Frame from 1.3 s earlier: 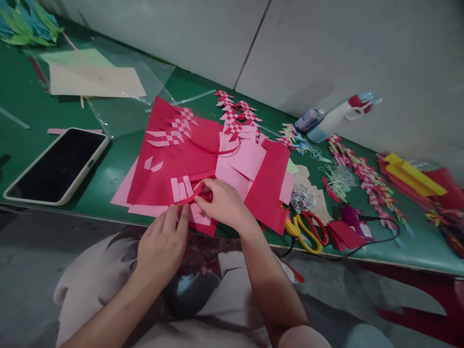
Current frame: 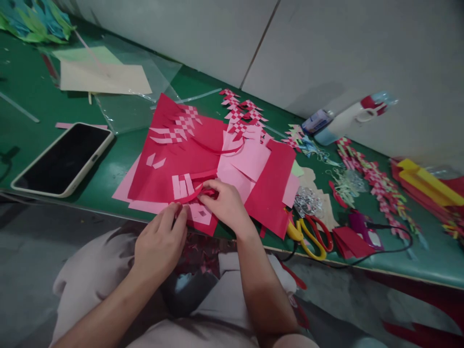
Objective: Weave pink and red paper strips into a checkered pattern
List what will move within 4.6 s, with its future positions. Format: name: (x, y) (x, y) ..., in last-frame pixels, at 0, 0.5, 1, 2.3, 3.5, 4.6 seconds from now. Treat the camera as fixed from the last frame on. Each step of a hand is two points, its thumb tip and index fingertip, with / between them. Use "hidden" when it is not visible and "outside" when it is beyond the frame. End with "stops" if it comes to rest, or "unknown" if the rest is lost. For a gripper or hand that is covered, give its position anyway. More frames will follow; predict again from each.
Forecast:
left hand: (182, 222)/(187, 206) (180, 224)/(186, 209) (181, 221)/(186, 205) (177, 216)/(177, 200) (176, 217)/(178, 200) (177, 219)/(181, 201)

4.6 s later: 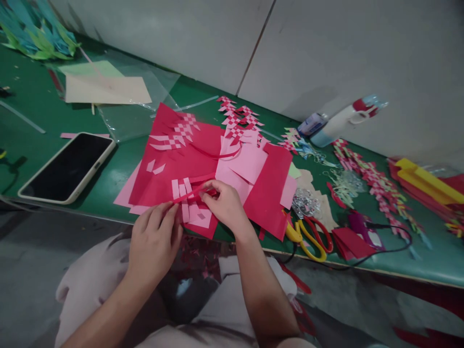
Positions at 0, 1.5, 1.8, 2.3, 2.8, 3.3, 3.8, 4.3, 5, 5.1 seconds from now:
left hand: (177, 223)/(180, 206) (177, 224)/(183, 207) (179, 222)/(182, 204) (180, 214)/(180, 202) (176, 213)/(180, 203) (174, 213)/(180, 208) (174, 214)/(180, 208) (173, 213)/(176, 211) stops
right hand: (203, 194)/(199, 190) (207, 195)/(199, 189) (203, 193)/(200, 190) (197, 198)/(195, 195) (194, 197)/(190, 196) (197, 194)/(194, 193) (196, 200)/(193, 192) (190, 200)/(190, 194) (195, 209)/(199, 189) (193, 220)/(198, 213)

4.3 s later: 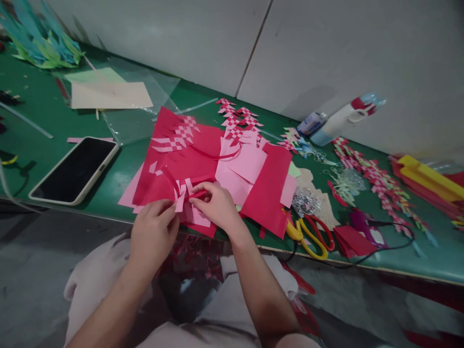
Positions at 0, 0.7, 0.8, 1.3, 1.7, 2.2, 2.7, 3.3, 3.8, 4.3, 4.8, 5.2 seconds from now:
left hand: (175, 212)/(178, 211) (174, 209)/(178, 202) (174, 210)/(178, 203) (173, 208)/(177, 202) (173, 207)/(176, 201) (180, 207)/(179, 205) (180, 203)/(178, 205) (178, 205)/(178, 203) (181, 204)/(179, 201) (176, 208)/(180, 200) (180, 215)/(181, 211) (177, 215)/(178, 214)
right hand: (191, 199)/(191, 194) (196, 208)/(200, 188) (194, 219)/(199, 212) (193, 217)/(195, 219) (202, 192)/(200, 193) (205, 180)/(203, 183) (202, 195)/(198, 196) (191, 210)/(194, 210) (190, 200)/(185, 199) (192, 200)/(191, 199) (196, 187)/(198, 192) (195, 186)/(201, 192)

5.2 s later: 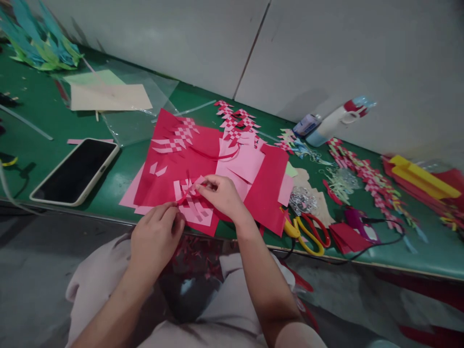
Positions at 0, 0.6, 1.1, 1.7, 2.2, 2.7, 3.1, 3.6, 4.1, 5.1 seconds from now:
red paper strip: (190, 191) (190, 191) (196, 192) (203, 193) (199, 195) (198, 196) (197, 195) (202, 193) hidden hidden
left hand: (178, 215)/(179, 214) (176, 218)/(185, 206) (187, 220)/(194, 210) (183, 213)/(189, 201) (184, 213)/(188, 211) (176, 217)/(185, 214) (191, 217)/(197, 202) (190, 210)/(193, 196) (196, 204)/(190, 196) (195, 199)/(189, 197)
right hand: (196, 186)/(201, 192) (197, 186)/(203, 193) (193, 188)/(196, 192) (211, 176)/(204, 174) (206, 192)/(210, 189) (205, 188)/(211, 197) (203, 187)/(206, 196) (208, 196)/(202, 189) (201, 192)/(201, 192) (205, 203)/(197, 195)

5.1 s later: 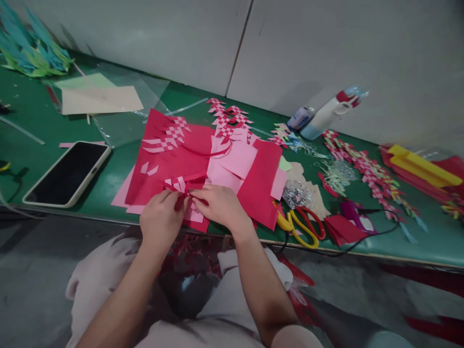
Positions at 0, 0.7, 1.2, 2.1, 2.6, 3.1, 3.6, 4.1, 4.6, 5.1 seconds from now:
pink and red woven paper piece: (178, 188) (177, 188) (177, 189) (177, 193) (177, 193) (176, 192) (176, 191) (176, 192) (176, 206) (177, 211)
left hand: (186, 197)/(180, 195) (184, 196)/(180, 194) (187, 207)/(186, 200) (182, 225)/(186, 211) (183, 227)/(187, 213) (182, 227)/(188, 213) (172, 223)/(177, 208) (175, 222)/(179, 208) (167, 239)/(166, 246) (182, 226)/(183, 239)
right hand: (195, 199)/(188, 193) (193, 187)/(194, 191) (192, 188)/(193, 193) (191, 193)/(192, 187) (190, 196)/(197, 192) (190, 189)/(197, 192) (193, 187)/(199, 183) (183, 208)/(189, 209) (186, 224)/(194, 226) (191, 213)/(190, 207)

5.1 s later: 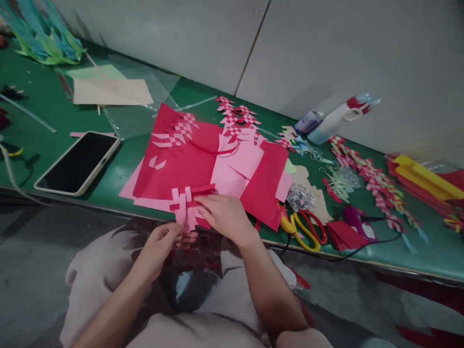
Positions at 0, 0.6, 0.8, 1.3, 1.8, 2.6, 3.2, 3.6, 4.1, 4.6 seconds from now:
pink and red woven paper piece: (183, 206) (184, 219) (182, 220) (181, 223) (184, 224) (180, 224) (181, 223) (178, 224) stops
left hand: (188, 221)/(188, 234) (199, 229)/(200, 235) (197, 231)/(200, 235) (191, 233)/(199, 236) (194, 236)/(202, 236) (190, 232)/(192, 232) (189, 230)/(194, 232) (187, 227)/(188, 223) (190, 227)/(186, 221) (192, 228)/(188, 223)
right hand: (198, 208)/(196, 203) (198, 221)/(195, 216) (198, 223)/(195, 216) (198, 220)/(198, 220) (201, 213)/(202, 215) (203, 207)/(201, 207) (196, 213)/(197, 216) (193, 212)/(195, 216) stops

